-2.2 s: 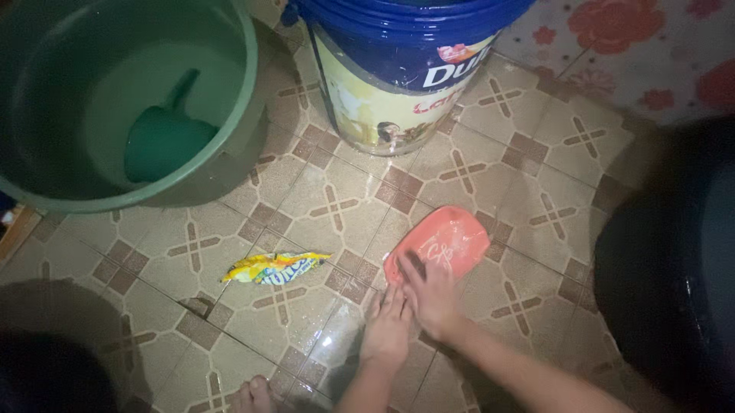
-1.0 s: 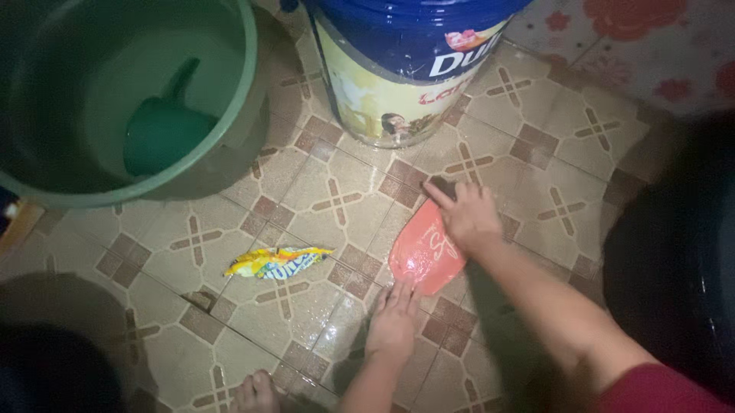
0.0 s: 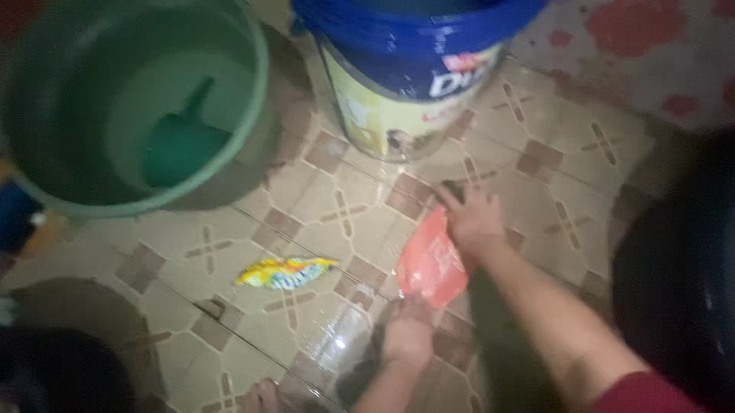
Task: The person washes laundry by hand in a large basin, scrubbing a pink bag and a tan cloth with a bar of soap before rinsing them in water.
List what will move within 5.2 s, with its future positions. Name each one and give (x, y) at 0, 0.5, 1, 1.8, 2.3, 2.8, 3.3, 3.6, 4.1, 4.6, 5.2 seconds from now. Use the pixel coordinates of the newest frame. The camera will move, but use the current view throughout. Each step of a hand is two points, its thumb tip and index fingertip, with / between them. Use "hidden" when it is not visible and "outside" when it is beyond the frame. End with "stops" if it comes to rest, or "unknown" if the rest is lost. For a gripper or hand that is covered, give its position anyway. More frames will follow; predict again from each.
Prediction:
pink zip pouch with tan lining: (433, 260) (450, 245) (415, 275) (417, 279) (432, 274) (428, 278) (437, 265) (424, 271) (432, 265) (436, 259) (423, 268)
small dark scrub brush: (455, 193) (499, 214) (447, 235) (432, 210) (454, 210) (435, 220) (471, 178) (430, 210) (452, 200) (500, 168) (491, 197)
left hand: (427, 322)/(425, 298) (410, 281)/(416, 260) (409, 349)/(416, 319) (412, 351)/(422, 312) (439, 304)/(417, 255) (440, 305)/(416, 252) (440, 306)/(415, 252) (440, 299)/(415, 247) (436, 304)/(417, 248) (437, 311)/(412, 253) (396, 301)/(407, 276)
right hand: (448, 220)/(438, 190) (498, 222)/(503, 198) (427, 270)/(416, 244) (424, 241)/(425, 228) (441, 222)/(439, 200) (442, 227)/(435, 202) (452, 208)/(452, 187) (429, 230)/(414, 207) (450, 214)/(442, 188) (483, 188)/(481, 162) (495, 207)/(497, 180)

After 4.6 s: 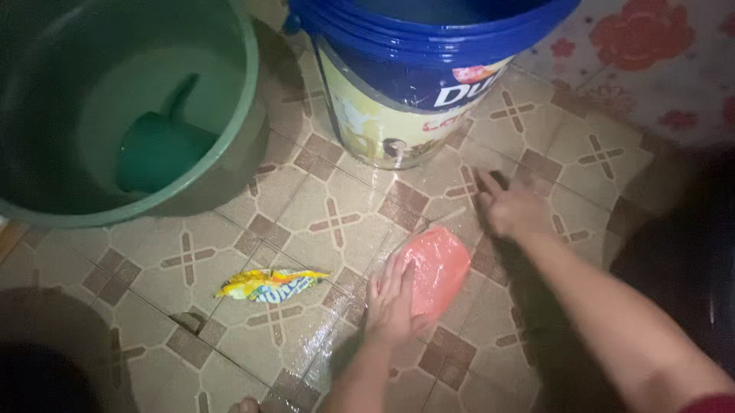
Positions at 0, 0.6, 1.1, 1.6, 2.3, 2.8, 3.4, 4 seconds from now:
pink zip pouch with tan lining: (432, 272) (418, 281) (409, 262) (417, 273) (434, 352) outside outside (548, 411)
small dark scrub brush: (497, 181) (488, 211) (445, 264) (462, 297) hidden hidden hidden outside
left hand: (431, 326)/(408, 266) (390, 314)/(402, 289) (395, 308)/(391, 281) (397, 292)/(395, 278) (410, 302)/(391, 283) (389, 315)/(405, 273) outside (363, 321)/(368, 266)
right hand: (479, 201)/(478, 174) (492, 220)/(494, 193) (443, 265)/(449, 245) (469, 291)/(461, 270) (456, 332)/(433, 308) (562, 371)/(563, 291) outside unknown

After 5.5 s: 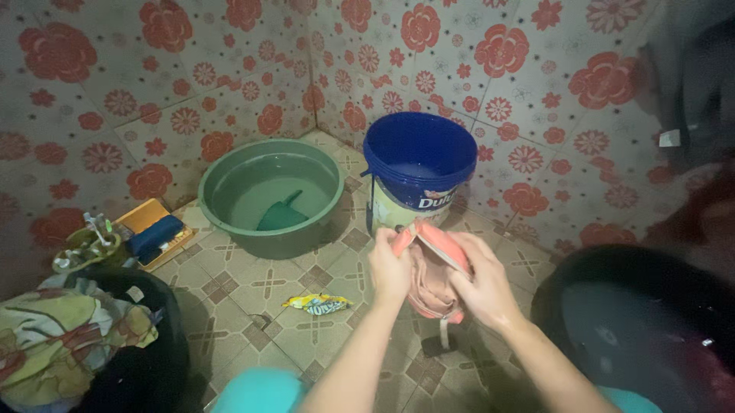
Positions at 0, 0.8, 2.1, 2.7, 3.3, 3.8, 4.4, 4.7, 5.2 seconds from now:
pink zip pouch with tan lining: (432, 273) (442, 287) (465, 294) (482, 273) (478, 287) (471, 281) (466, 273) (461, 269) (463, 236)
left hand: (405, 246)/(397, 236) (424, 253)/(426, 250) (455, 265)/(462, 261) (477, 297)/(483, 260) (463, 295)/(478, 285) (486, 287)/(492, 270) (465, 288)/(473, 255) (449, 260)/(455, 243) (462, 270)/(447, 252)
right hand: (451, 272)/(452, 237) (458, 266)/(438, 264) (485, 255)/(462, 258) (510, 226)/(491, 232) (499, 230)/(488, 243) (497, 236)/(484, 242) (497, 238)/(478, 238) (502, 233)/(482, 237) (479, 238)/(474, 234)

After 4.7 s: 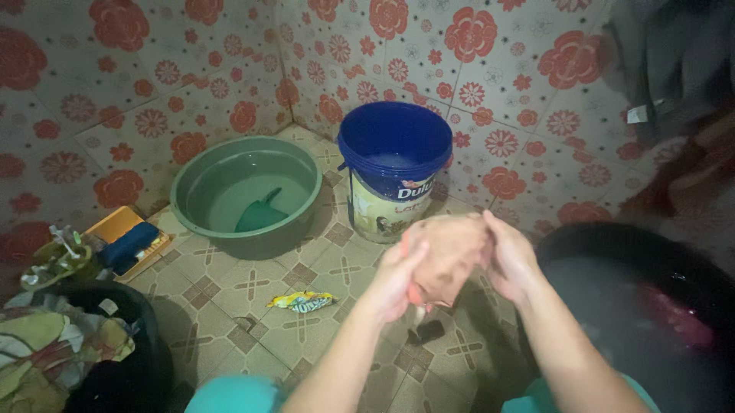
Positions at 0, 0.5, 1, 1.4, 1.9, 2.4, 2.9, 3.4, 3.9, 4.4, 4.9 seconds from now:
pink zip pouch with tan lining: (444, 257) (445, 225) (438, 253) (416, 244) (417, 252) (425, 268) (435, 278) (425, 290) (443, 285) (419, 263) (389, 299)
left hand: (431, 248)/(438, 231) (445, 258)/(431, 241) (432, 261)/(439, 251) (417, 249)/(428, 250) (414, 243)/(427, 238) (409, 243)/(425, 249) (411, 245)/(416, 232) (428, 252)/(431, 255) (422, 258)/(424, 267) (392, 261)/(402, 270) (376, 315)/(371, 307)
right hand: (484, 220)/(465, 225) (461, 225)/(457, 222) (459, 234)/(446, 236) (442, 253)/(445, 239) (444, 253)/(443, 234) (449, 250)/(453, 248) (463, 237)/(449, 238) (445, 260)/(445, 247) (480, 239)/(459, 238) (470, 245)/(458, 251) (438, 291)/(438, 288)

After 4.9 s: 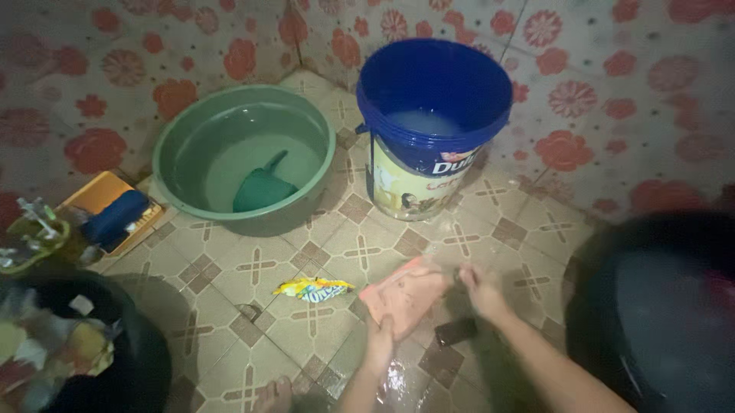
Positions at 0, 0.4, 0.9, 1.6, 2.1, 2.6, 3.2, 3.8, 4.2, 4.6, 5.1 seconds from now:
pink zip pouch with tan lining: (405, 294) (394, 296) (389, 303) (394, 311) (400, 306) (407, 307) (409, 309) (413, 306) (418, 313) (406, 306) (418, 311)
small dark scrub brush: (455, 332) (444, 314) (401, 285) (408, 296) (418, 286) (421, 296) (425, 297) (424, 307) (444, 296) (425, 278) (435, 258)
left hand: (390, 314)/(383, 301) (393, 329)/(358, 319) (395, 339)/(371, 302) (381, 293)/(389, 262) (410, 327)/(387, 287) stops
right hand: (464, 281)/(463, 276) (450, 324)/(442, 304) (393, 306)/(387, 285) (404, 319)/(401, 295) (412, 310)/(409, 287) (429, 289)/(432, 280) (431, 284)/(431, 270) (442, 301)/(440, 293) (437, 304)/(429, 288) (418, 297)/(419, 277) (428, 272)/(428, 250)

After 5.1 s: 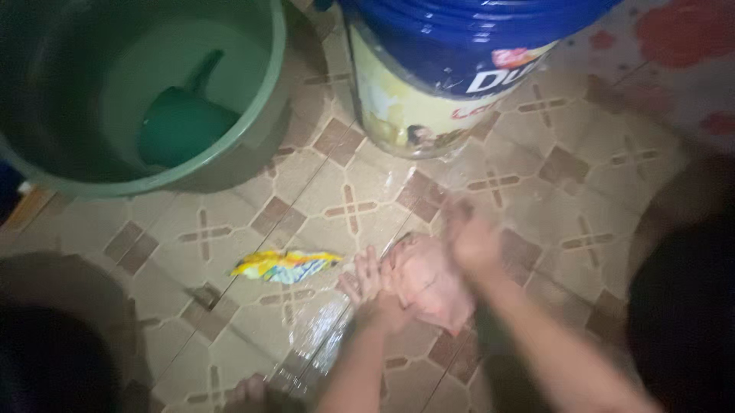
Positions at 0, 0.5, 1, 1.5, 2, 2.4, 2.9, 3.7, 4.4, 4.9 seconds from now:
pink zip pouch with tan lining: (425, 280) (443, 233) (429, 239) (433, 225) (425, 232) (421, 239) (421, 237) (437, 224) outside (691, 405)
small dark scrub brush: (457, 216) (501, 222) (462, 218) (427, 256) (457, 200) (446, 235) (445, 205) (476, 175) (504, 200) (527, 221)
left hand: (418, 300)/(383, 247) (407, 269)/(422, 262) (429, 282)/(404, 237) (428, 274)/(402, 233) (431, 272)/(404, 235) (427, 277)/(411, 244) (429, 278)/(412, 245) (436, 273)/(418, 240) outside (725, 369)/(709, 356)
right hand: (442, 228)/(444, 196) (511, 225)/(506, 196) (439, 238)/(449, 212) (426, 247)/(429, 214) (441, 228)/(442, 201) (441, 245)/(445, 210) (431, 219)/(438, 187) (467, 191)/(467, 157) outside (691, 384)/(681, 370)

